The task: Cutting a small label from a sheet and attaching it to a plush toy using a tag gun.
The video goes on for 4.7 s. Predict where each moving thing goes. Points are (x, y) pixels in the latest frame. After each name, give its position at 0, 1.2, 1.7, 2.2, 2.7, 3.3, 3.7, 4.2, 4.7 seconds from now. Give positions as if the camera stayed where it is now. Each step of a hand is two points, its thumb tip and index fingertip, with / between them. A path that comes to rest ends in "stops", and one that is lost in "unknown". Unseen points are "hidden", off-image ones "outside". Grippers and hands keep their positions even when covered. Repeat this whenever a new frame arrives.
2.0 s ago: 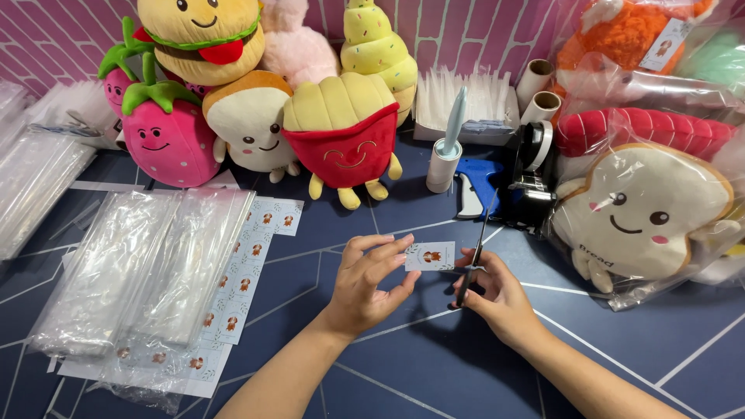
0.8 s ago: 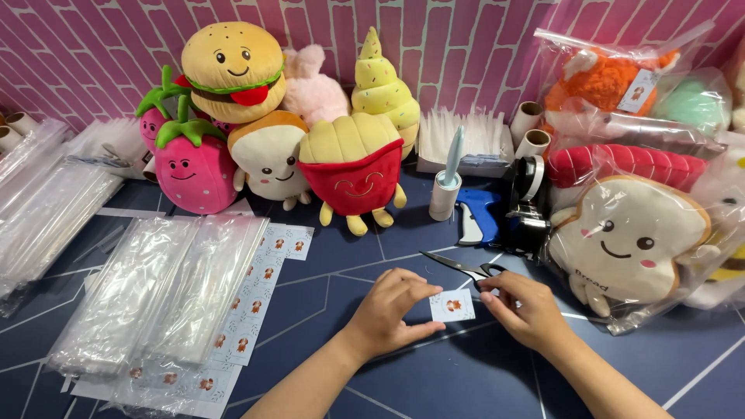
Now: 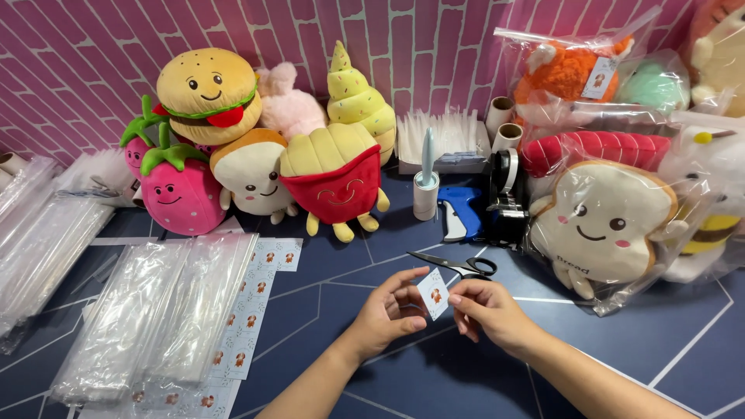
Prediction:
small printed paper label: (434, 293) (420, 300) (421, 302) (421, 299) (419, 297) (408, 290) (408, 291) (410, 289) (414, 284)
blue tag gun: (460, 209) (456, 198) (444, 206) (457, 198) (525, 214) (478, 285) (465, 293) stops
left hand: (425, 321)/(429, 273) (425, 316)/(428, 296) (425, 318)/(429, 298) (426, 317)/(429, 296) (423, 310)/(426, 294) (411, 302)/(418, 277) (410, 302)/(419, 273) (414, 304)/(420, 267) (420, 300)/(421, 263)
right hand: (450, 297)/(448, 308) (446, 221)/(461, 212) (437, 223)/(457, 203) (447, 204)/(477, 185) (543, 236)/(539, 203) (458, 311)/(456, 293) (448, 319)/(447, 303) (448, 317)/(447, 306) (448, 318)/(449, 294)

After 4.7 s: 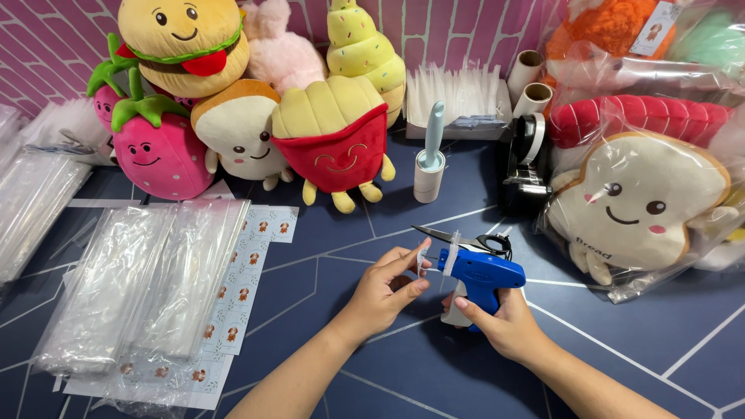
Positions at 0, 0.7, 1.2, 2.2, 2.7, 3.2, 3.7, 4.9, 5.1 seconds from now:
small printed paper label: (421, 263) (435, 278) (442, 282) (472, 243) (470, 244) (484, 244) (462, 273) (465, 280) (467, 278)
blue tag gun: (482, 276) (481, 288) (485, 296) (502, 269) (501, 269) (520, 278) (506, 303) (514, 308) (516, 307)
red and yellow french fries plush: (332, 137) (332, 137) (332, 137) (334, 137) (324, 145) (355, 213) (389, 246) (397, 251) (395, 252)
left hand: (427, 281)/(430, 240) (441, 296)/(440, 249) (433, 300)/(448, 257) (324, 171)/(287, 172) (327, 166)/(304, 156) (332, 240)/(335, 225) (358, 270)/(378, 246) (376, 282)/(382, 258) (381, 285)/(385, 259)
right hand: (456, 300)/(457, 274) (455, 307)/(454, 291) (458, 314)/(453, 292) (471, 280)/(467, 272) (470, 282)/(466, 273) (501, 291)/(476, 277) (489, 314)/(479, 293) (496, 315)/(480, 291) (499, 314)/(487, 280)

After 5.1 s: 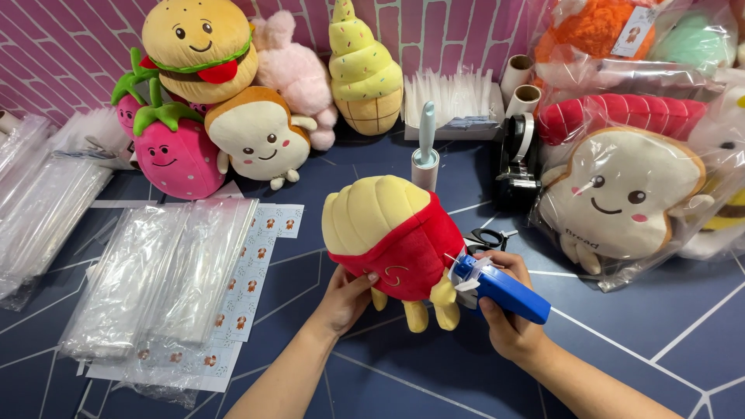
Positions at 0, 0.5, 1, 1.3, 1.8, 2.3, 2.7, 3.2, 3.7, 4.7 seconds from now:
small printed paper label: (458, 264) (468, 259) (450, 267) (441, 285) (438, 286) (440, 281) (441, 280) (437, 282) (437, 282) (440, 289)
blue tag gun: (503, 290) (511, 287) (492, 290) (485, 307) (481, 312) (481, 307) (485, 305) (480, 307) (479, 307) (481, 313)
red and yellow french fries plush: (391, 242) (402, 242) (390, 240) (376, 248) (377, 246) (380, 243) (382, 242) (383, 243) (383, 242) (387, 247)
left hand: (378, 273)/(383, 250) (395, 280)/(389, 290) (384, 281)/(360, 290) (401, 275)/(401, 248) (400, 267)/(399, 260) (399, 266)/(403, 254) (404, 269)/(400, 253) (397, 263)/(400, 260) (403, 267)/(406, 262) (408, 278)/(408, 269)
right hand: (486, 296)/(477, 266) (492, 294)/(480, 242) (476, 298)/(460, 275) (466, 315)/(455, 289) (461, 317)/(460, 293) (461, 312)/(459, 288) (466, 310)/(462, 286) (460, 312)/(458, 289) (460, 313)/(457, 289) (463, 320)/(457, 295)

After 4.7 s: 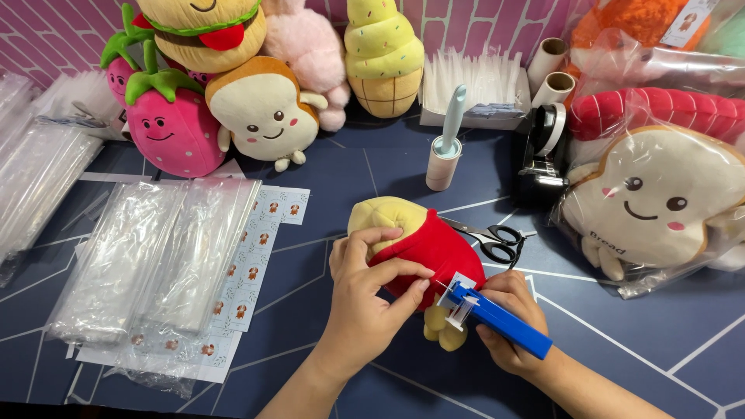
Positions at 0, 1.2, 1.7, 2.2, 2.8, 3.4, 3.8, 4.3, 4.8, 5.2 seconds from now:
small printed paper label: (456, 291) (452, 306) (449, 318) (448, 316) (461, 300) (460, 301) (457, 295) (452, 306) (450, 308) (447, 286)
blue tag gun: (501, 319) (502, 331) (504, 343) (504, 341) (506, 302) (507, 305) (510, 311) (507, 318) (492, 316) (496, 299)
red and yellow french fries plush: (416, 253) (425, 261) (427, 264) (427, 265) (424, 262) (424, 256) (421, 260) (418, 261) (418, 259) (407, 248)
left hand: (427, 281)/(428, 271) (424, 299)/(429, 293) (429, 317)/(431, 309) (437, 319)/(437, 314) (444, 288)/(374, 208) (441, 288)/(380, 215) (444, 295)/(374, 221) (431, 316)/(402, 257) (417, 282)/(406, 248) (395, 255)/(400, 227)
right hand: (481, 325)/(474, 298) (483, 340)/(471, 314) (487, 355)/(466, 324) (485, 354)/(461, 324) (482, 315)/(477, 276) (483, 313)/(471, 306) (484, 315)/(476, 313) (479, 323)/(470, 314) (469, 324)/(460, 306) (476, 309)/(467, 300)

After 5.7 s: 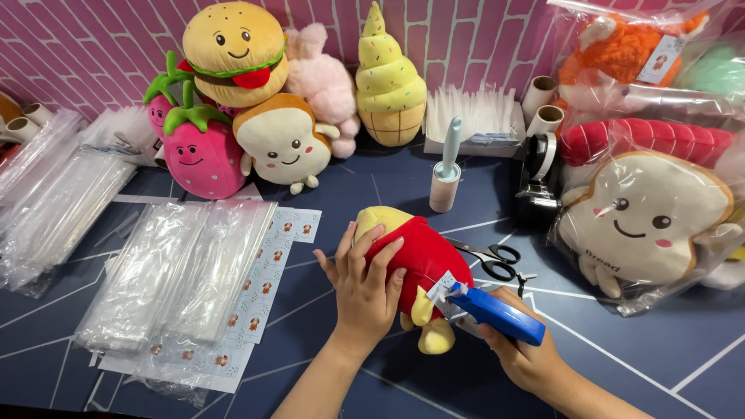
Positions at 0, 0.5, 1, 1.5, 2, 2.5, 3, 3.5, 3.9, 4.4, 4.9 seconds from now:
small printed paper label: (445, 292) (471, 303) (452, 297) (452, 297) (452, 297) (452, 297) (452, 297) (452, 297) (479, 296) (475, 248) (478, 248)
blue tag gun: (497, 313) (524, 333) (582, 340) (615, 313) (510, 219) (496, 194) (485, 196) (474, 188) stops
red and yellow french fries plush: (412, 262) (423, 267) (422, 266) (416, 266) (418, 266) (418, 266) (416, 266) (416, 266) (428, 265) (431, 236) (418, 224)
left hand: (399, 264)/(401, 241) (420, 271)/(422, 249) (414, 276)/(415, 248) (418, 292)/(402, 251) (411, 288)/(401, 251) (410, 288)/(402, 251) (400, 277)/(413, 261) (403, 279)/(388, 259) (431, 300)/(388, 262) (402, 258)/(371, 226) (405, 266)/(342, 224)
right hand: (484, 322)/(469, 294) (508, 341)/(498, 333) (572, 342)/(553, 328) (611, 322)/(619, 316) (517, 231)/(525, 219) (491, 213)/(501, 198) (475, 235)/(480, 202) (474, 221)/(472, 209) (455, 314)/(462, 242) (485, 280)/(473, 246) (453, 271)/(478, 224)

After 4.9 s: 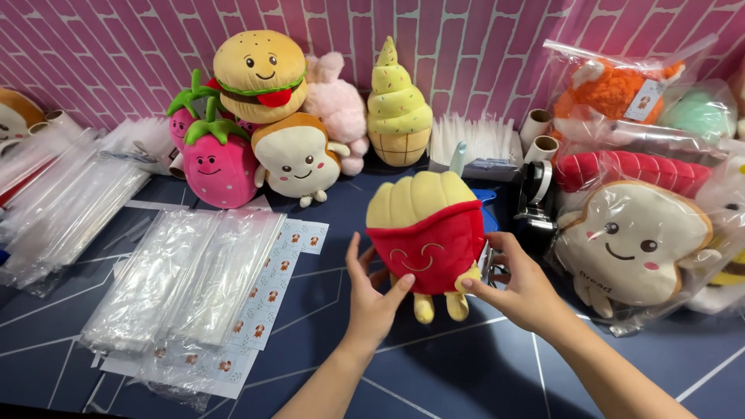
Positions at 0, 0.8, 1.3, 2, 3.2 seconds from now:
red and yellow french fries plush: (426, 236) (361, 165) stops
left hand: (412, 275)/(353, 234) (360, 204)/(318, 177) (361, 197)/(321, 171) (365, 219)/(324, 196) (220, 316)/(229, 300)
right hand: (458, 282)/(481, 239) (385, 212)/(409, 178) (387, 207)/(414, 176) (382, 269)/(398, 233) (512, 293)/(504, 297)

